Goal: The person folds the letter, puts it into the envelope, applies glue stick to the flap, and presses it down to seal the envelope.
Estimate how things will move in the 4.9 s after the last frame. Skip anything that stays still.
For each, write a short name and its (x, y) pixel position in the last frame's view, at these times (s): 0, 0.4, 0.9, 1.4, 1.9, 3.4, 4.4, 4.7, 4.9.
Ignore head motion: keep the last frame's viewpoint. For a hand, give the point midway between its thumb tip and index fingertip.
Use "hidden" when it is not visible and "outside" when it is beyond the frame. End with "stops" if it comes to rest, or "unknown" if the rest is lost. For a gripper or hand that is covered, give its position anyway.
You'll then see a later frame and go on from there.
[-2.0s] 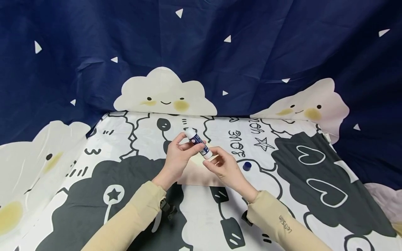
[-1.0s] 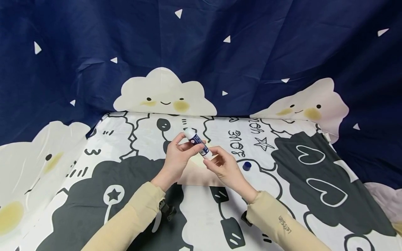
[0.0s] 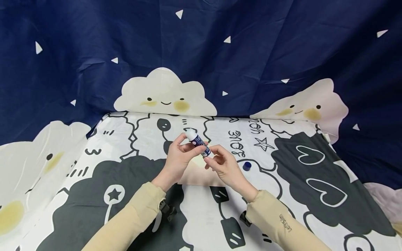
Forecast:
blue and white glue stick: (200, 144) (202, 144) (203, 144) (209, 143) (217, 142) (209, 153) (206, 162) stops
left hand: (207, 143) (209, 143) (211, 143) (209, 145) (199, 157) (192, 173) stops
right hand: (209, 156) (210, 156) (211, 153) (217, 150) (225, 149) (223, 155) (217, 161) stops

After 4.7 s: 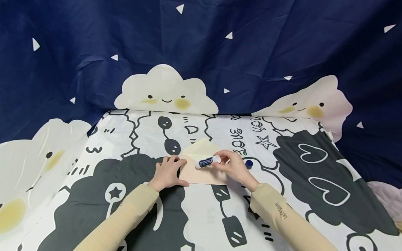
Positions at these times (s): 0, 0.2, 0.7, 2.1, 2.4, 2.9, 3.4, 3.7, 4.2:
right hand: (217, 161) (216, 161) (212, 161) (210, 164) (210, 165) (215, 165) (211, 160) (208, 160) (203, 161)

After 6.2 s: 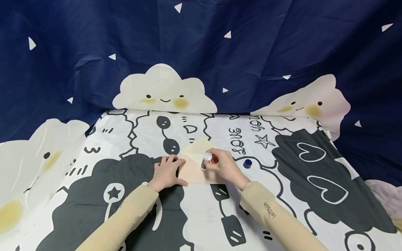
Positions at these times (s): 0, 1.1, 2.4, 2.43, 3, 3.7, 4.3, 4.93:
blue and white glue stick: (206, 160) (197, 160) (201, 160) (201, 160) (204, 160) (208, 160) stops
right hand: (210, 161) (200, 162) (206, 164) (206, 164) (210, 164) (213, 163) stops

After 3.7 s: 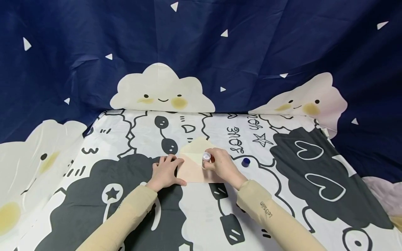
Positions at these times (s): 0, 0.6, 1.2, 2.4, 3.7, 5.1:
blue and white glue stick: (206, 159) (208, 159) (209, 158) (201, 154) (197, 148) (196, 146)
right hand: (211, 163) (213, 163) (213, 163) (210, 154) (205, 154) (206, 155)

